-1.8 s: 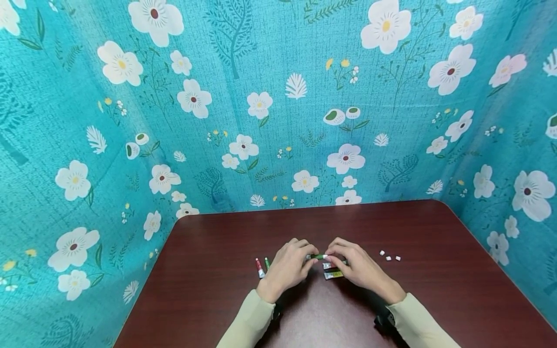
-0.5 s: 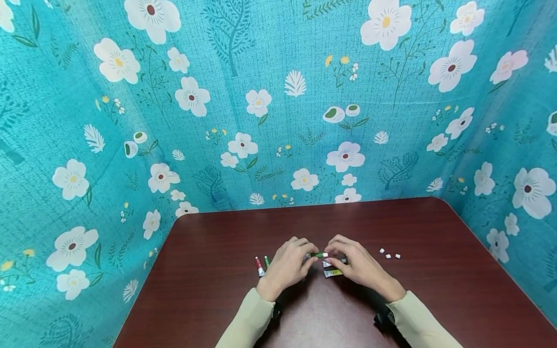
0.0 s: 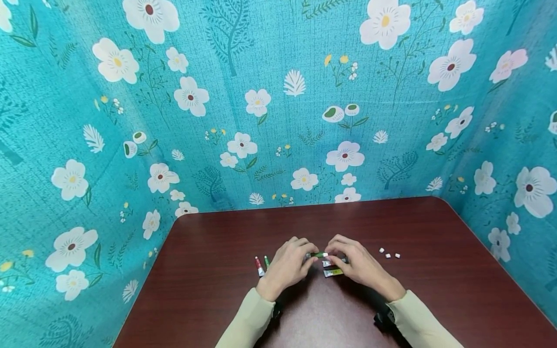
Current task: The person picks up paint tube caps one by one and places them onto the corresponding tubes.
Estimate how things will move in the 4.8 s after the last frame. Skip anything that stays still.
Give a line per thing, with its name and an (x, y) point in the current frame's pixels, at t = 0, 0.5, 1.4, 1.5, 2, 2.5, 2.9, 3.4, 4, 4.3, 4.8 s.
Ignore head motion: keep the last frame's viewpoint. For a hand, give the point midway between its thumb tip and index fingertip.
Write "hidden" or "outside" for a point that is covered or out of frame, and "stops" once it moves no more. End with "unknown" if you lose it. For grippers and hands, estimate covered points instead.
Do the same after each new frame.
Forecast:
green paint tube: (318, 255) (317, 255) (318, 255) (318, 254) (321, 250) (332, 248) (336, 249) stops
white tube cap: (326, 254) (325, 255) (326, 255) (327, 254) (330, 249) (339, 246) (343, 248) stops
left hand: (323, 256) (322, 257) (323, 257) (324, 257) (327, 251) (336, 249) stops
right hand: (331, 259) (330, 258) (331, 258) (332, 258) (340, 251) (351, 243) (357, 240) (363, 239) (370, 238) (373, 238) (375, 240)

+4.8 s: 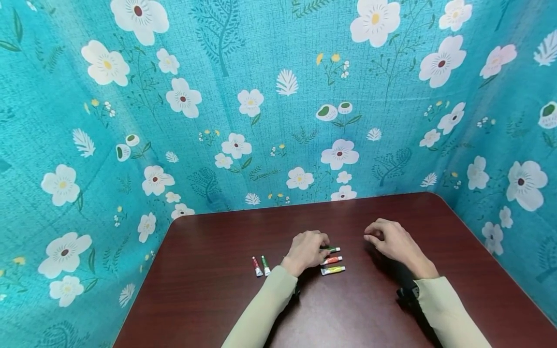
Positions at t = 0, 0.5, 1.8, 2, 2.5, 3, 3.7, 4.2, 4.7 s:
left hand: (334, 249) (325, 245) (299, 249) (298, 252) (297, 257) (297, 258) (296, 259) (293, 259) (294, 255)
right hand: (371, 238) (372, 240) (376, 246) (377, 247) (380, 247) (380, 247) (377, 243) stops

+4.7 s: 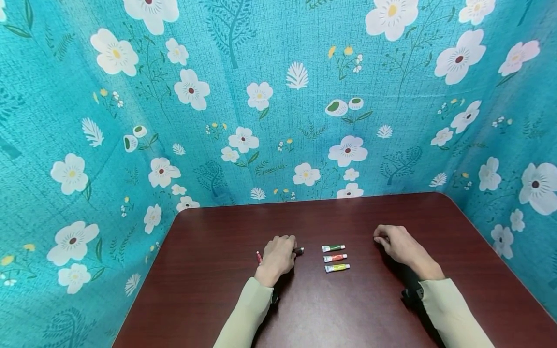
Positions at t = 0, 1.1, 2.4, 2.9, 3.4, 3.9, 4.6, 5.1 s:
dark brown paint tube: (298, 250) (299, 248) (301, 244) (302, 242) (303, 243) stops
white tube cap: hidden (368, 235) (351, 235) (347, 237) (344, 237) (342, 238) (338, 240) (336, 241)
left hand: (299, 252) (302, 250) (305, 244) (306, 243) (306, 242) stops
right hand: (381, 240) (374, 235) (357, 237) (354, 238) (351, 239) (348, 240) (343, 241) (341, 243)

